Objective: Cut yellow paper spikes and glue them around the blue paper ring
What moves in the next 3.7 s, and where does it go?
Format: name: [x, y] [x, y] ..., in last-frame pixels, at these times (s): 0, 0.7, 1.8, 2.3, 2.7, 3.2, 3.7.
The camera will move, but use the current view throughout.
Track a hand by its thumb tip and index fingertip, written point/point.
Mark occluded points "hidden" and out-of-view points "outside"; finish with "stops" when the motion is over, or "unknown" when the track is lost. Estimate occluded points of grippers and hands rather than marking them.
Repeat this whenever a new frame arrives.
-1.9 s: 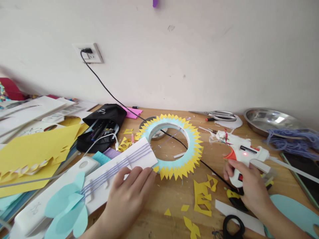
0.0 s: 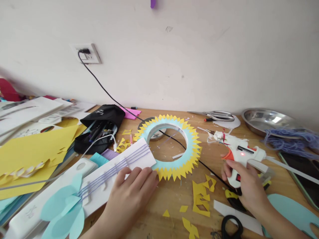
left hand: [153, 178]/[155, 178] [153, 179]/[155, 178] [153, 177]/[156, 177] outside/[184, 234] [187, 232]/[189, 232] outside/[185, 238] [189, 237]/outside

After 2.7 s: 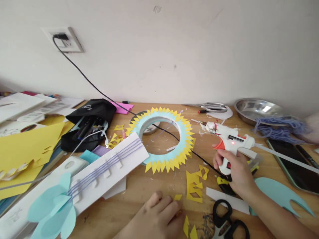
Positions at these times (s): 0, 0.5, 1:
left hand: [181, 219]/[183, 218] [185, 225]/[179, 224] [181, 223]/[179, 225]

